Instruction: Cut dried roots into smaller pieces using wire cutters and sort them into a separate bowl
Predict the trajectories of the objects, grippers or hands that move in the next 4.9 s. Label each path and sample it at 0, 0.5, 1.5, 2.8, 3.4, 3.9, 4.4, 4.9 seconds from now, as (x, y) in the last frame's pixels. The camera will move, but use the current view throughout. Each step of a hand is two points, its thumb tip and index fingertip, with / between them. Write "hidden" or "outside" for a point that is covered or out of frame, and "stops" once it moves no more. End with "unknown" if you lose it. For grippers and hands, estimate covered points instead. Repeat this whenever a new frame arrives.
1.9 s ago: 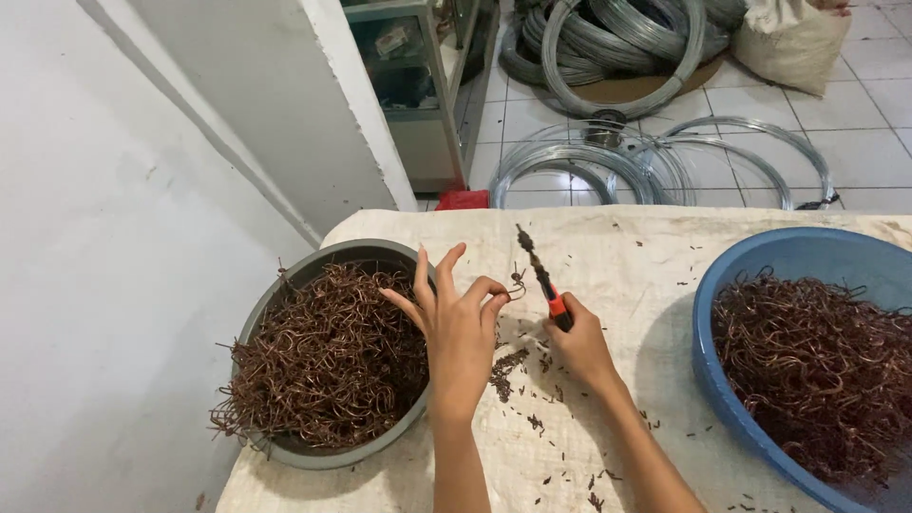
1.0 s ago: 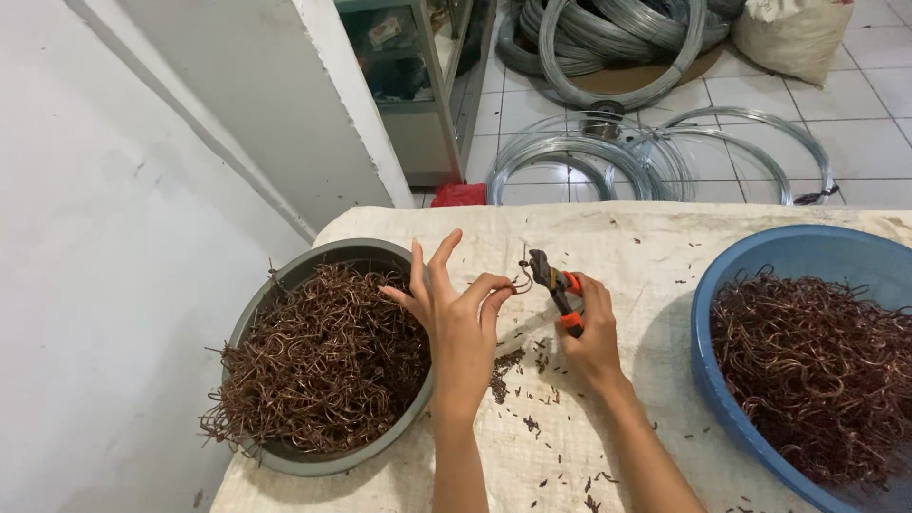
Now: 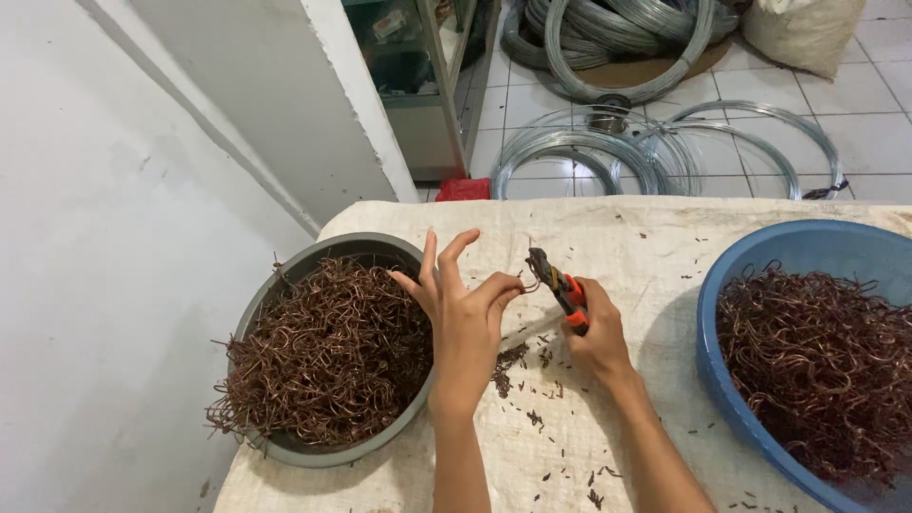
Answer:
orange and black wire cutters: (561, 289) (559, 285) (556, 313) (558, 323) stops
left hand: (516, 287)/(522, 290) (511, 281)/(512, 282) (514, 285)/(505, 283) (542, 333)/(532, 299) (374, 330)/(375, 316) (366, 333)/(373, 321) (362, 334)/(370, 319) (376, 339)/(379, 321)
right hand: (570, 314)/(566, 291) (573, 322)/(576, 306) (556, 335)/(577, 293) (580, 322)/(599, 295) (400, 344)/(398, 337) (431, 356)/(423, 349) (409, 348)/(401, 340) (405, 309)/(396, 316)

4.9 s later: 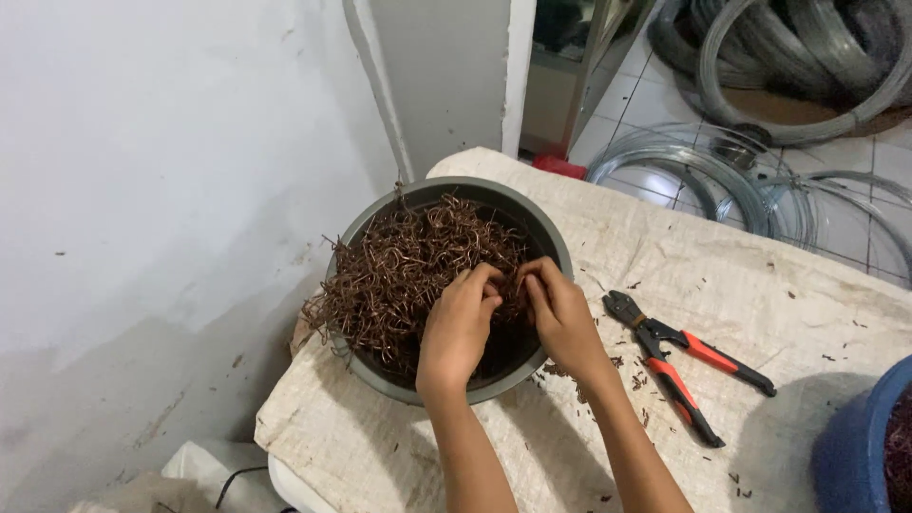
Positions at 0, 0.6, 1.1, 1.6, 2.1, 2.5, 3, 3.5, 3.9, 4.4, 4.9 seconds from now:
curly brown root piece: (513, 291) (559, 295) (678, 326) (714, 351) (722, 344) (720, 344) (726, 351) (726, 353) (726, 347) (722, 347) (708, 335)
left hand: (499, 296)/(502, 279) (539, 288)/(536, 292) (669, 329)/(654, 328) (711, 343)/(700, 336) (722, 346)/(715, 337) (722, 347)/(707, 339) (733, 362)/(717, 353) (717, 365)/(709, 355) (714, 359)/(711, 349) (714, 359)/(708, 350) (696, 345)/(693, 336)
right hand: (531, 277)/(516, 280) (583, 290)/(570, 288) (707, 344)/(690, 323) (720, 357)/(714, 352) (734, 340)/(728, 341) (726, 353)/(723, 346) (739, 347)/(732, 340) (742, 340)/(735, 341) (741, 338)/(741, 337) (734, 338)/(736, 336) (663, 378)/(711, 340)

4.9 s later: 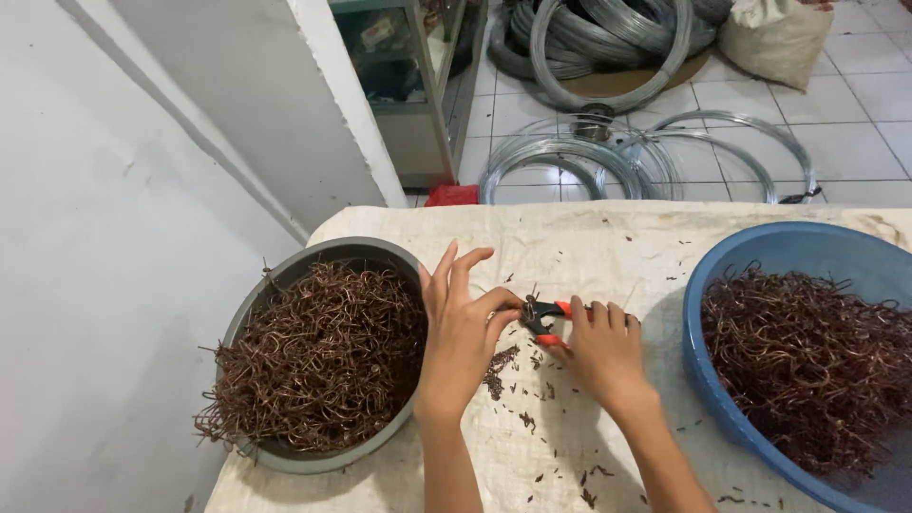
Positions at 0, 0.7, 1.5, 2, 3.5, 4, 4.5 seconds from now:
orange and black wire cutters: (547, 322) (550, 299) (554, 295) (567, 288) (549, 294) stops
curly brown root piece: (530, 305) (520, 303) (515, 294) (515, 296) (504, 286) stops
left hand: (524, 317)/(521, 310) (515, 315)/(512, 312) (510, 303)/(505, 305) (510, 302)/(504, 307) (498, 292)/(495, 294) (498, 292)/(495, 294) (508, 294)/(503, 298)
right hand: (553, 349)/(577, 302) (576, 316)/(579, 313) (552, 336)/(563, 340) (569, 327)/(588, 307) (561, 329)/(570, 292) (564, 335)/(573, 289) (561, 336)/(565, 300)

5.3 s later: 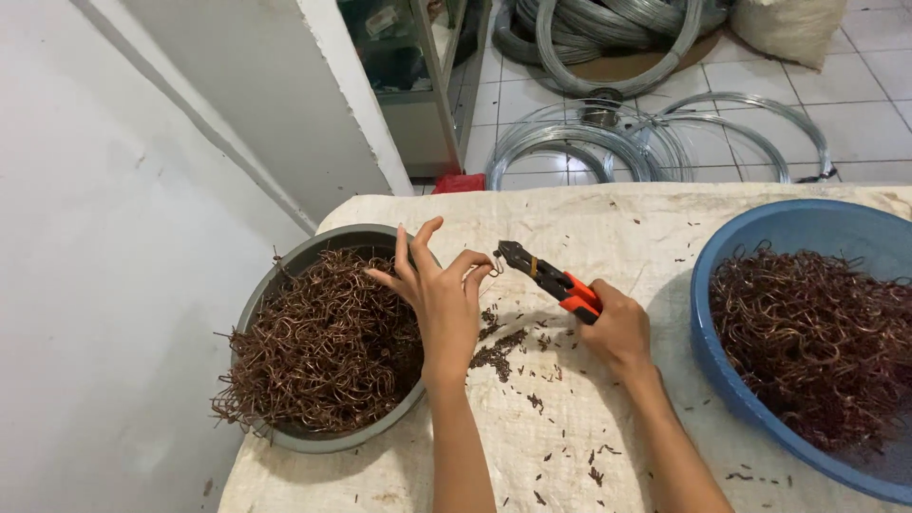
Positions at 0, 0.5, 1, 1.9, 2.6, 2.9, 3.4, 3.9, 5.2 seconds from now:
orange and black wire cutters: (554, 282) (553, 304) (562, 312) stops
curly brown root piece: (496, 264) (519, 273) (549, 274) hidden hidden hidden hidden hidden hidden
curly brown root piece: hidden hidden hidden hidden hidden hidden hidden (403, 303) (565, 296)
left hand: (494, 265)/(489, 269) (519, 279)/(513, 280) (547, 276)/(536, 276) (576, 313)/(565, 284) (370, 327)/(382, 301) (358, 329)/(375, 302) (356, 322)/(371, 291) (393, 319)/(395, 296) (556, 306)/(552, 317)
right hand: (586, 323)/(586, 305) (557, 352)/(595, 298) (554, 288)/(552, 285) (640, 303)/(666, 289) (421, 346)/(412, 333) (408, 350)/(386, 333) (410, 332)/(394, 316) (413, 294)/(413, 289) (573, 298)/(573, 293)

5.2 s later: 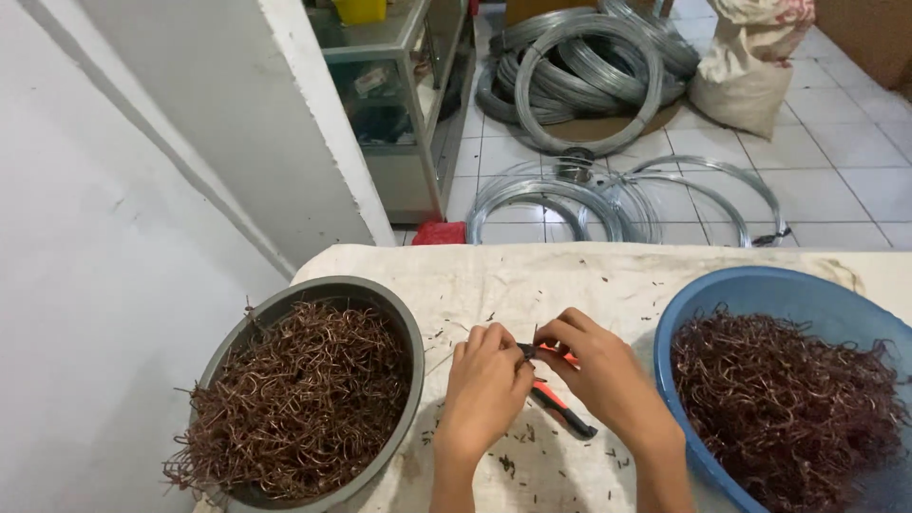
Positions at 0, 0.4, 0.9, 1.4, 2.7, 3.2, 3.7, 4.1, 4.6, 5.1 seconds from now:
orange and black wire cutters: (543, 370) (543, 370) (543, 370) (543, 370) (526, 326) (543, 330) (560, 325) (561, 321) (552, 328) (553, 333)
curly brown root piece: (532, 352) (545, 352) (534, 347) (499, 332) (494, 330) (485, 328) (492, 331) (499, 321) (502, 308) (514, 319)
left hand: (523, 362)/(520, 372) (537, 350)/(533, 374) (527, 361)/(523, 360) (496, 342)/(495, 345) (487, 343)/(486, 345) (477, 340)/(474, 343) (484, 340)/(483, 343) (486, 330)/(482, 335) (489, 319)/(498, 329) (503, 327)/(508, 336)
right hand: (539, 354)/(539, 349) (550, 343)/(548, 340) (545, 345)/(548, 342) (555, 377)/(565, 350) (537, 359)/(544, 345) (542, 362)/(557, 381) (550, 370)/(556, 373) (549, 348)/(557, 333) (551, 353)/(568, 320) (554, 357)/(571, 320)

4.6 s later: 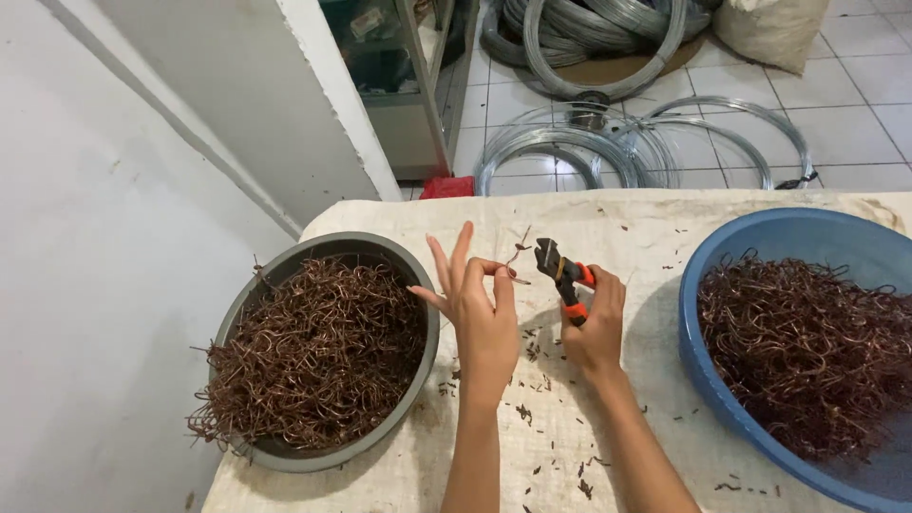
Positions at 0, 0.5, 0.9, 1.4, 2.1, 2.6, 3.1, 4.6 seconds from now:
orange and black wire cutters: (567, 279) (569, 286) (569, 287) (563, 287) (571, 288) (558, 282) (550, 313) (540, 322)
curly brown root piece: (517, 258) (531, 269) (537, 272) (528, 270) (535, 271) (507, 264) (504, 265) hidden
left hand: (504, 270)/(513, 280) (519, 278)/(524, 288) (526, 283)/(529, 289) (518, 282)/(520, 287) (526, 283)/(525, 289) (503, 274)/(499, 280) (501, 276)/(496, 279) (424, 299)/(413, 285)
right hand: (566, 305)/(584, 270) (570, 309)/(588, 271) (572, 315)/(581, 278) (568, 318)/(578, 275) (583, 316)/(583, 283) (572, 312)/(581, 297) (553, 351)/(582, 296) (537, 348)/(557, 313)

